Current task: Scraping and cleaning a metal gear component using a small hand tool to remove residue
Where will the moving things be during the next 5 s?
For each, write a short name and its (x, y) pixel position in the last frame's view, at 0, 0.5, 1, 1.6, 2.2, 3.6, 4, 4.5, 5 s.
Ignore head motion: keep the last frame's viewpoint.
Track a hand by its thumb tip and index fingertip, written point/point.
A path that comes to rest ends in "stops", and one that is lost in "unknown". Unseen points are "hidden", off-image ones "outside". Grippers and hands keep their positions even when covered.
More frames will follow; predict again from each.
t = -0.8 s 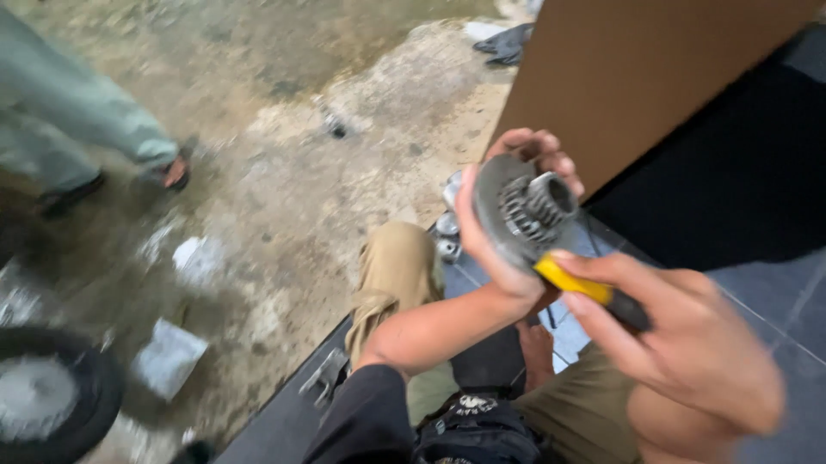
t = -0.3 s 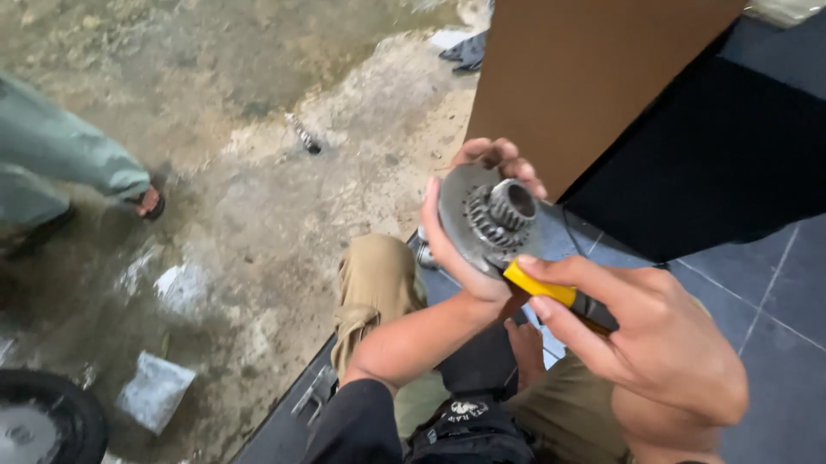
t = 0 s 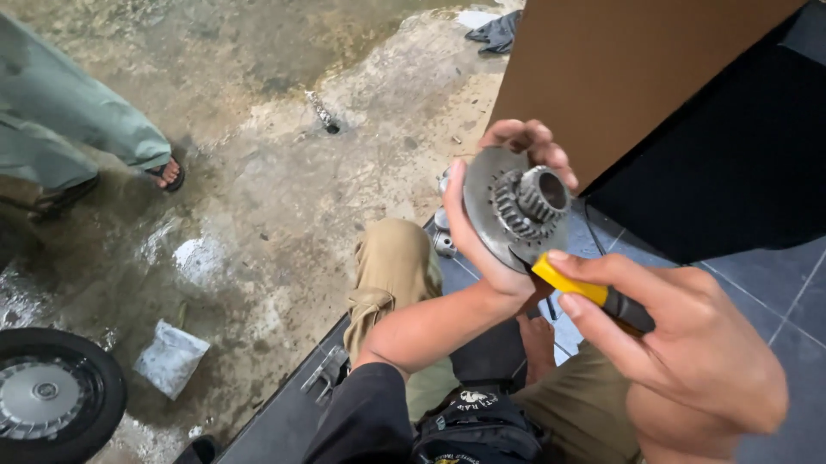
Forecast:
round metal gear plate: (519, 208) (529, 196) (538, 200) (535, 199) (492, 203) (470, 224) stops
yellow and black utility knife: (587, 287) (594, 282) (581, 272) (582, 268) (582, 281) (596, 273) (592, 273) (597, 291) (604, 294)
left hand: (461, 162)/(517, 131) (479, 141)/(539, 122) (494, 139)/(560, 127) (492, 138)/(557, 126) (417, 182)/(480, 133) (409, 244)/(436, 179) (405, 231)/(439, 168) (408, 229)/(439, 167) (397, 240)/(433, 178)
right hand: (569, 308)/(564, 269) (578, 304)/(571, 259) (562, 292)/(552, 247) (564, 286)/(549, 243) (564, 301)/(558, 257) (577, 288)/(579, 255) (574, 285)/(574, 251) (579, 296)/(576, 263) (586, 303)/(581, 267)

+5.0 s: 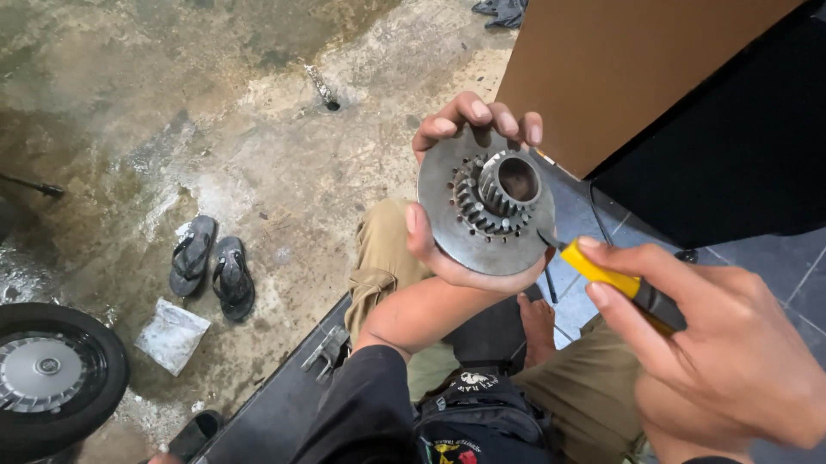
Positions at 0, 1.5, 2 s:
yellow and black utility knife: (618, 280) (618, 266) (615, 259)
left hand: (404, 219)/(444, 152) (418, 201)/(464, 138) (417, 201)/(465, 139)

